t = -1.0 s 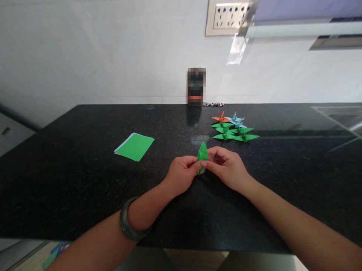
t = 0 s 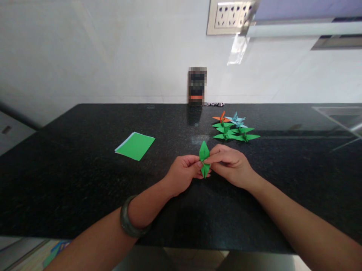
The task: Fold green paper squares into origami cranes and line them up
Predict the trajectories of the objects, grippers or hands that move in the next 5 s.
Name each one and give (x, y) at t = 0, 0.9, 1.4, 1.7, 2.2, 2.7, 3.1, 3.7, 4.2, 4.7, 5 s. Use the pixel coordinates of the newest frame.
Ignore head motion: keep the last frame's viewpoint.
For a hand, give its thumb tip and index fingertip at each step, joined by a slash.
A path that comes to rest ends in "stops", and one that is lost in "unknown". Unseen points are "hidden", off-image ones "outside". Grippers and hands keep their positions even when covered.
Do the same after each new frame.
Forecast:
partly folded green paper crane: (204, 160) (204, 160) (199, 155) (198, 151) (203, 153) (204, 154) (201, 154) (205, 154) (209, 156) (203, 166) (204, 160)
left hand: (209, 162)/(210, 168) (208, 164)/(207, 172) (201, 157)/(204, 160) (204, 159)/(205, 158) (206, 161)/(201, 146) (204, 160)/(202, 161) (199, 156)/(203, 162) (200, 157)/(206, 150) (202, 155)/(199, 162) (208, 159)/(208, 171) (208, 165)/(206, 161)
right hand: (211, 163)/(205, 165) (210, 163)/(200, 164) (209, 168)/(196, 159) (207, 170)/(197, 165) (205, 160)/(205, 163) (204, 157)/(210, 164) (201, 160)/(205, 159) (200, 162)/(202, 165) (201, 162)/(206, 168) (205, 165)/(208, 166) (203, 160)/(208, 162)

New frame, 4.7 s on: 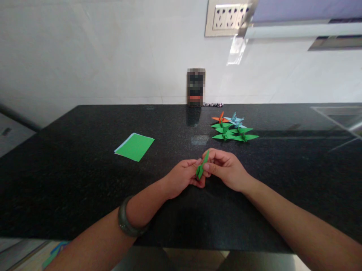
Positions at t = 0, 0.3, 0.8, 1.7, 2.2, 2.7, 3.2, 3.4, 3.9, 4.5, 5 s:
partly folded green paper crane: (202, 166) (203, 160) (203, 169) (199, 162) (199, 162) (203, 172) (200, 162) (201, 160) (201, 161) (199, 157) (199, 161)
left hand: (206, 160)/(207, 172) (207, 165)/(205, 161) (204, 164)/(199, 162) (203, 162)/(206, 158) (203, 164)/(208, 158) (204, 167)/(202, 151) (203, 166)/(200, 177) (203, 164)/(201, 174) (199, 154)/(196, 163) (202, 156)/(198, 165) (202, 156)/(197, 167)
right hand: (203, 166)/(206, 166) (202, 161)/(207, 162) (205, 165)/(204, 162) (204, 162)/(203, 158) (202, 162)/(204, 162) (199, 164)/(202, 166) (201, 159)/(203, 163) (203, 159)/(207, 166) (201, 163)/(206, 167) (198, 167)/(204, 175) (199, 167)/(202, 170)

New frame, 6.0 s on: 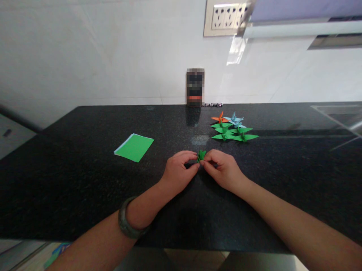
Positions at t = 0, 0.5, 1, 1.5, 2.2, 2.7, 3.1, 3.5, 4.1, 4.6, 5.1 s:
partly folded green paper crane: (201, 156) (203, 160) (203, 162) (204, 164) (203, 158) (202, 159) (202, 165) (204, 163) (200, 159) (200, 161) (199, 157)
left hand: (197, 164)/(200, 161) (197, 164)/(200, 169) (197, 164)/(199, 171) (197, 166)/(201, 170) (201, 165)/(201, 166) (204, 163)/(202, 161) (202, 163)/(200, 167) (208, 170)/(203, 173) (207, 165)/(201, 169) (203, 159)/(201, 167) (205, 163)/(205, 159)
right hand: (204, 162)/(206, 168) (207, 162)/(204, 163) (206, 165)/(200, 162) (207, 164)/(207, 166) (202, 166)/(206, 166) (201, 164)/(206, 167) (199, 164)/(204, 164) (201, 159)/(206, 163) (203, 157)/(206, 162) (204, 161)/(205, 159) (203, 161)/(205, 157)

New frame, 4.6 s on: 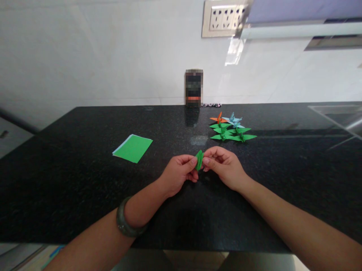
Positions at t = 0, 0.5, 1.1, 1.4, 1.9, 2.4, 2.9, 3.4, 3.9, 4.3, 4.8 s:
partly folded green paper crane: (199, 160) (198, 157) (199, 156) (199, 157) (198, 161) (198, 160) (198, 160) (201, 151) (200, 159) stops
left hand: (201, 158)/(200, 167) (204, 163)/(203, 159) (203, 165)/(206, 158) (206, 167)/(205, 162) (200, 165)/(202, 164) (205, 162)/(200, 162) (206, 164)/(199, 165) (205, 163)/(206, 156) (203, 166)/(205, 162) (204, 165)/(203, 162) (204, 165)/(201, 166)
right hand: (202, 160)/(204, 158) (201, 161)/(203, 157) (201, 159)/(203, 160) (202, 160)/(203, 162) (205, 169)/(196, 171) (200, 163)/(201, 162) (198, 165)/(201, 167) (204, 160)/(206, 162) (203, 157)/(205, 156) (203, 160)/(203, 164) (204, 165)/(205, 166)

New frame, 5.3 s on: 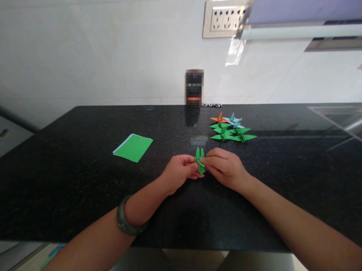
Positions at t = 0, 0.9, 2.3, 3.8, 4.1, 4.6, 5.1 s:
left hand: (205, 165)/(202, 166) (203, 160)/(200, 163) (201, 158)/(202, 164) (202, 158)/(203, 158) (201, 160)/(198, 153) (198, 154)/(200, 158) (201, 158)/(203, 159)
right hand: (205, 164)/(199, 166) (201, 161)/(201, 161) (200, 163)/(201, 160) (203, 157)/(205, 160) (207, 151)/(207, 155) (199, 163)/(203, 163) (206, 157)/(202, 154)

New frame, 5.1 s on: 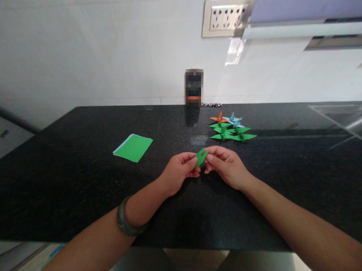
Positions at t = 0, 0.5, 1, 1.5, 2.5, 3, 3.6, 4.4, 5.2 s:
partly folded green paper crane: (201, 157) (200, 157) (200, 159) (199, 161) (197, 163) (197, 162) (196, 160) (195, 159) (193, 157)
left hand: (201, 158)/(203, 159) (202, 159)/(199, 159) (204, 160)/(200, 163) (200, 158)/(200, 165) (208, 167)/(204, 166) (207, 166)/(202, 166) (206, 164)/(203, 164) (204, 162)/(200, 164) (201, 158)/(199, 161)
right hand: (207, 158)/(202, 154) (206, 157)/(204, 155) (206, 157)/(203, 157) (205, 159)/(203, 157) (208, 168)/(207, 168) (207, 165)/(204, 168) (206, 162)/(203, 164) (205, 166)/(205, 172) (208, 164)/(205, 166)

